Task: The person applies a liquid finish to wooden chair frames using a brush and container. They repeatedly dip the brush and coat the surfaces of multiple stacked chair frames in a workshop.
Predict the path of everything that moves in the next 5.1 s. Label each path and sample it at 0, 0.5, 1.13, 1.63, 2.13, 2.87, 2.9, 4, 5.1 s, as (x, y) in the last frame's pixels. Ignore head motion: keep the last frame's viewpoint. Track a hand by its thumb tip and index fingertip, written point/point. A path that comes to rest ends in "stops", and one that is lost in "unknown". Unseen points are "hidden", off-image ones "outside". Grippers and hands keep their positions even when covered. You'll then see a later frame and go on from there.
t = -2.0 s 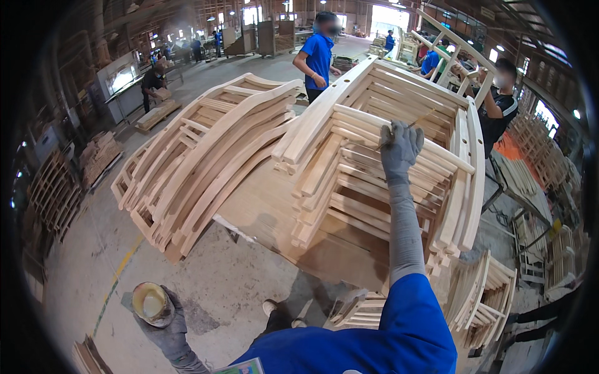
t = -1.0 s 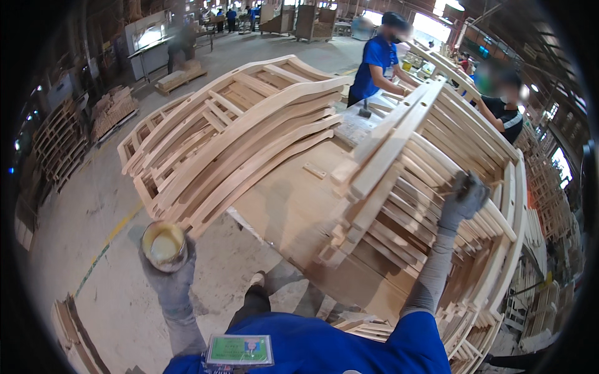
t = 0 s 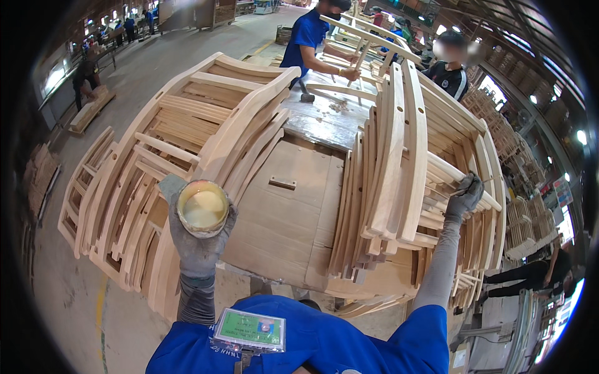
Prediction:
small round container of yellowish liquid: (203, 209) (189, 215) (178, 230) (182, 231) (180, 239) (183, 245) (182, 244) stops
left hand: (174, 199)/(197, 185) (158, 208)/(181, 192) (155, 227)/(169, 212) (154, 227)/(174, 210) (156, 236)/(172, 218) (155, 240)/(171, 223) (155, 239)/(171, 222) (150, 238)/(170, 220) (155, 239)/(170, 222)

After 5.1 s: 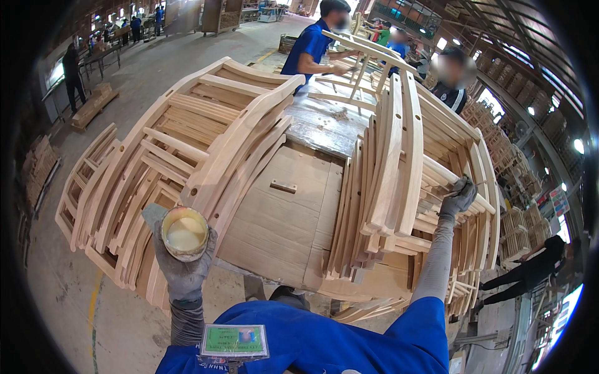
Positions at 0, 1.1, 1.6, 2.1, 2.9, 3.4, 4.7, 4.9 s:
small round container of yellowish liquid: (184, 233) (188, 228) (186, 230) (184, 233) (181, 237) (177, 237) (180, 243) (172, 244)
left hand: (161, 228)/(176, 213) (161, 220)/(181, 207) (162, 224)/(179, 211) (164, 226)/(176, 213) (151, 232)/(172, 218) (149, 230)/(169, 216) (200, 261)/(160, 233) (153, 244)/(166, 227)

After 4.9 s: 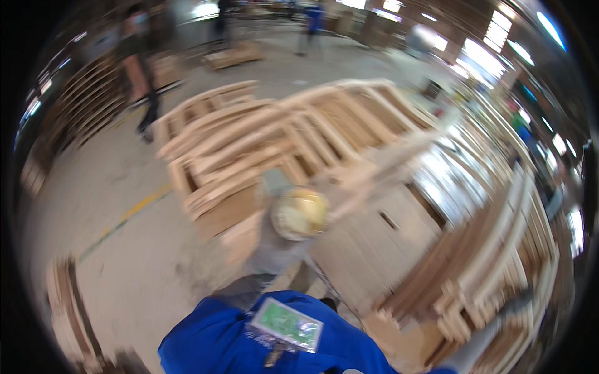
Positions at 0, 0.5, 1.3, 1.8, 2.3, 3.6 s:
small round container of yellowish liquid: (299, 213) (304, 208) (309, 196) (306, 199) (307, 199) (315, 202)
left hand: (284, 204)/(301, 196) (287, 191)/(310, 190) (300, 178)/(317, 178) (296, 182)/(313, 180) (299, 182)/(316, 181) (309, 184)/(327, 186)
right hand: (528, 291)/(531, 286) (526, 282)/(529, 281) stops

